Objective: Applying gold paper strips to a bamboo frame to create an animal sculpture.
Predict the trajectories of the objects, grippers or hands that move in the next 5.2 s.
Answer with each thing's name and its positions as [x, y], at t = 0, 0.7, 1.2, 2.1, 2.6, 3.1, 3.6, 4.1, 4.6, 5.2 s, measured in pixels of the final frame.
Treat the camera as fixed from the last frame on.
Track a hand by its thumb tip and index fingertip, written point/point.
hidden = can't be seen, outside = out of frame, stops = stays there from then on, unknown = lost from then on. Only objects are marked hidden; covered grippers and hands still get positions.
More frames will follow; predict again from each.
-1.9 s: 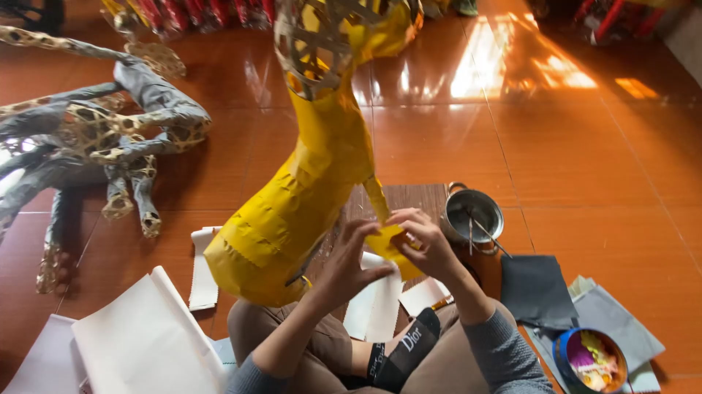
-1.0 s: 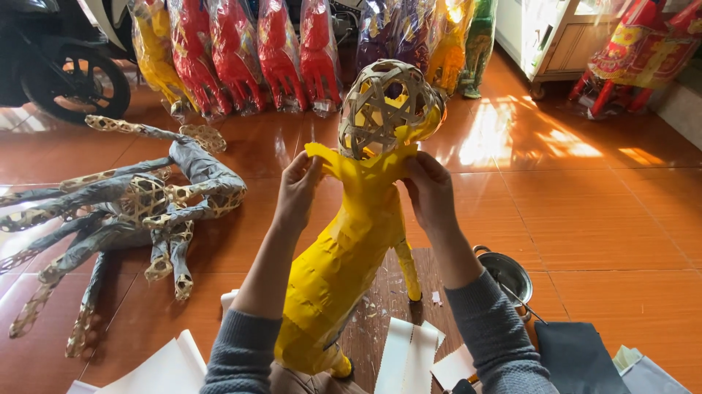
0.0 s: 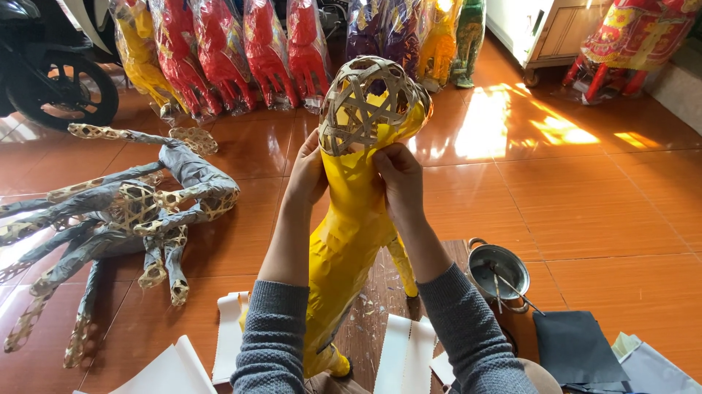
yellow paper-covered bamboo horse: [349, 235] [351, 234] [350, 235] [348, 233] [347, 233] [343, 228] [342, 231] [329, 231] stops
yellow paper strip with white back: [351, 166] [350, 168] [348, 168] [349, 158] [349, 158] [346, 150] [343, 153] hidden hidden hidden
yellow paper strip with white back: [443, 367] [443, 367] [443, 367] [443, 367] [443, 367] [443, 367] [443, 367] [443, 367] [435, 323] [445, 308]
left hand: [330, 135]/[337, 124] [339, 140]/[345, 129] [346, 146]/[350, 136] [311, 134]/[338, 138] [311, 134]/[343, 139] [301, 131]/[338, 126] [301, 127]/[343, 128] [303, 250]/[326, 243] [403, 364]/[403, 363] [438, 348]/[434, 325]
right hand: [379, 153]/[379, 156] [377, 150]/[379, 144] [377, 155]/[374, 138] [383, 141]/[390, 141] [393, 131]/[395, 137] [375, 165]/[380, 134] [374, 163]/[383, 133] [427, 260]/[424, 249] [441, 334]/[437, 313] [446, 336]/[435, 323]

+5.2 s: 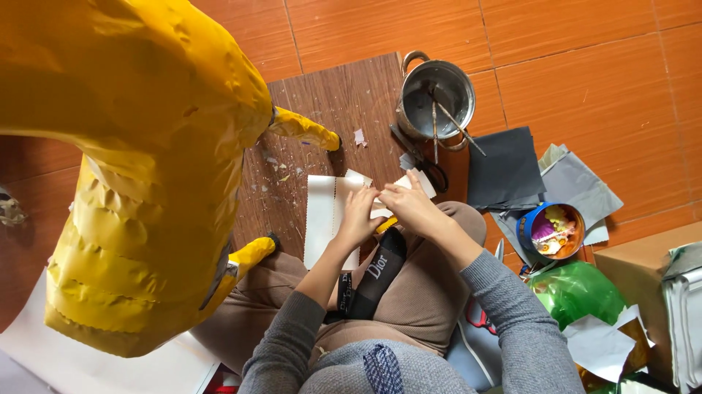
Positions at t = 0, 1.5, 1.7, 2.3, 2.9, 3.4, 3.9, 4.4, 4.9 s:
yellow paper-covered bamboo horse: [159, 137] [159, 137] [159, 137] [159, 137] [159, 137] [159, 137] [159, 137] [159, 137] [253, 147]
yellow paper strip with white back: [393, 197] [316, 230] [319, 231] [301, 217] [310, 200] [351, 248] outside hidden hidden
thin glue brush: [434, 129] [328, 217] [327, 223] [344, 247] [375, 224] [465, 142] stops
left hand: [384, 217]/[380, 194] [318, 229]/[319, 223] [319, 230]/[319, 223] [297, 215]/[309, 208] [299, 192]/[308, 185] [326, 205]/[348, 194] [295, 246]/[286, 240] outside outside
right hand: [393, 210]/[381, 197] [347, 240]/[336, 225] [346, 245]/[332, 229] [367, 272]/[355, 256] [406, 266]/[395, 244] [388, 228]/[377, 211] [345, 249]/[341, 238] [278, 19]/outside outside

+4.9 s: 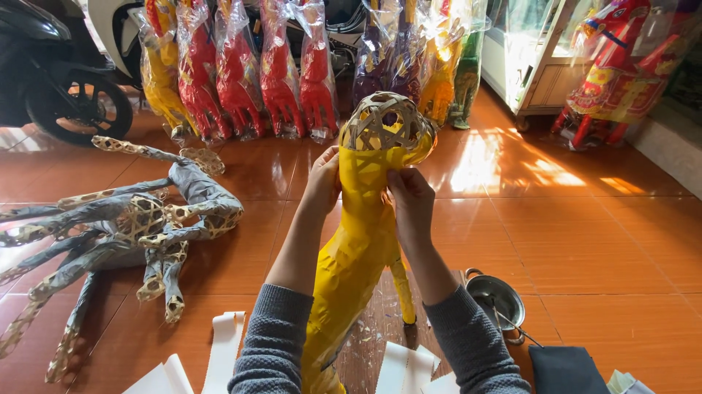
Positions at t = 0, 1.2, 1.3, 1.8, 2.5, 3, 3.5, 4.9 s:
yellow paper-covered bamboo horse: [356, 250] [355, 251] [357, 251] [355, 251] [345, 258] stops
yellow paper strip with white back: [393, 370] [393, 370] [393, 370] [393, 370] [393, 370] [393, 370] [395, 352] [380, 358]
thin glue brush: [496, 316] [496, 316] [496, 316] [496, 316] [496, 316] [496, 316] [504, 304] outside
left hand: [342, 150]/[349, 149] [330, 151]/[362, 152] [331, 153]/[362, 161] [326, 148]/[357, 155] [341, 285]/[351, 276] outside/[363, 385] outside/[376, 387] [378, 393]/outside
right hand: [393, 172]/[391, 175] [379, 201]/[404, 167] [376, 201]/[400, 167] [386, 201]/[398, 167] [429, 285]/[426, 264] [492, 321]/[498, 316] [528, 330]/[525, 329] outside

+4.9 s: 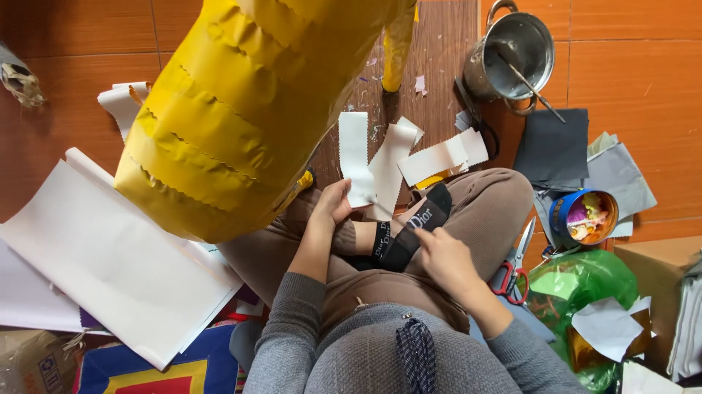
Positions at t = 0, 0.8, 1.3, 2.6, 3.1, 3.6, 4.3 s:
yellow paper-covered bamboo horse: [296, 60] [296, 60] [296, 60] [296, 60] [296, 60] [339, 5] [355, 14]
yellow paper strip with white back: [355, 159] [407, 183] [473, 212] hidden outside outside outside
thin glue brush: [393, 217] [600, 111] stops
left hand: [351, 181]/[363, 181] [378, 160]/[396, 161] [422, 161]/[421, 151] unknown
right hand: [421, 250]/[412, 234] [459, 152]/[441, 134] [438, 172]/[429, 148] outside outside outside outside

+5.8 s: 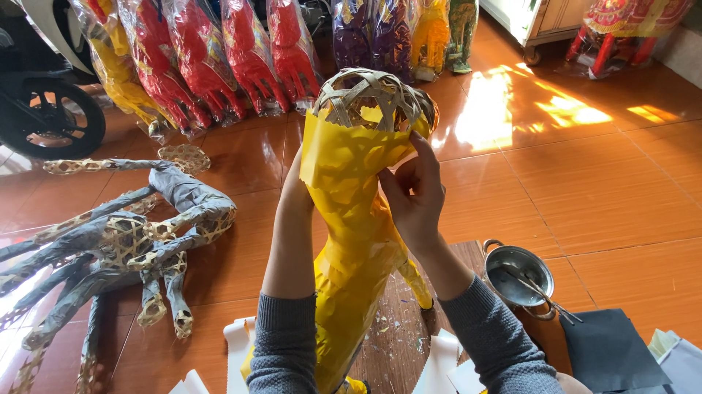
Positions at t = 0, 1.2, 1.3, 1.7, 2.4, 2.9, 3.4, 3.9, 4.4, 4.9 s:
yellow paper-covered bamboo horse: [353, 246] [345, 242] [345, 242] [346, 239] [343, 238] [342, 239] [344, 239] [334, 246] [357, 233] [386, 180]
yellow paper strip with white back: [351, 154] [345, 131] [345, 131] [344, 130] [342, 126] [341, 129] [341, 130] [311, 162] stops
left hand: [315, 135]/[329, 129] [277, 119]/[329, 122] [280, 122]/[327, 125] [277, 124]/[318, 123] [278, 128]/[328, 132] [275, 129]/[325, 134] [277, 131]/[324, 133] [244, 392]/outside [336, 371]/[341, 360] [371, 310]/[352, 283]
right hand: [382, 170]/[414, 133] [396, 125]/[397, 130] [400, 124]/[397, 129] [411, 133]/[397, 139] [373, 176]/[369, 143] [373, 168]/[370, 152] [369, 148]/[382, 129] [398, 253]/[384, 213] [405, 267]/[394, 261] [350, 265]/[361, 250]

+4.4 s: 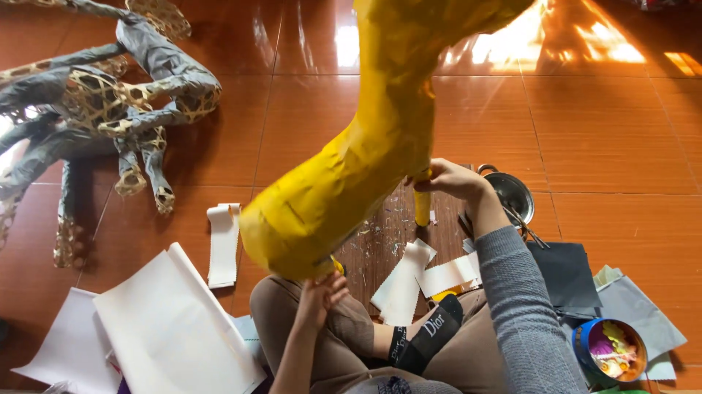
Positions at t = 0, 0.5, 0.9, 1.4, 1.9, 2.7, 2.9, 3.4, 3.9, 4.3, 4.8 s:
yellow paper-covered bamboo horse: [367, 148] [415, 91] [385, 72] [399, 77] [404, 76] [364, 112] stops
yellow paper strip with white back: [403, 285] [403, 285] [403, 285] [403, 285] [403, 285] [403, 285] [400, 267] [374, 265] [373, 265] [373, 267] [368, 259]
thin glue brush: [520, 227] [520, 227] [520, 227] [520, 227] [520, 227] [506, 191] [509, 192] [497, 198] [410, 266] [386, 268] [388, 291]
left hand: [329, 275]/[332, 266] [371, 226]/[355, 197] [352, 201]/[346, 185] [351, 206]/[348, 189] [350, 185]/[336, 166] [369, 222]/[366, 223] [399, 285]/[382, 270] [367, 283]/[362, 274] [371, 286]/[368, 278] [374, 291]/[377, 286] [362, 276]/[370, 275]
right hand: [415, 189]/[405, 182] [362, 178]/[374, 164] [348, 193]/[367, 165] [409, 198]/[416, 182] [417, 206]/[435, 175] [507, 216]/[510, 209] [523, 210]/[521, 205] [511, 221]/[509, 222] [426, 285]/[421, 272] [395, 278]/[398, 270] [415, 325]/[410, 313]

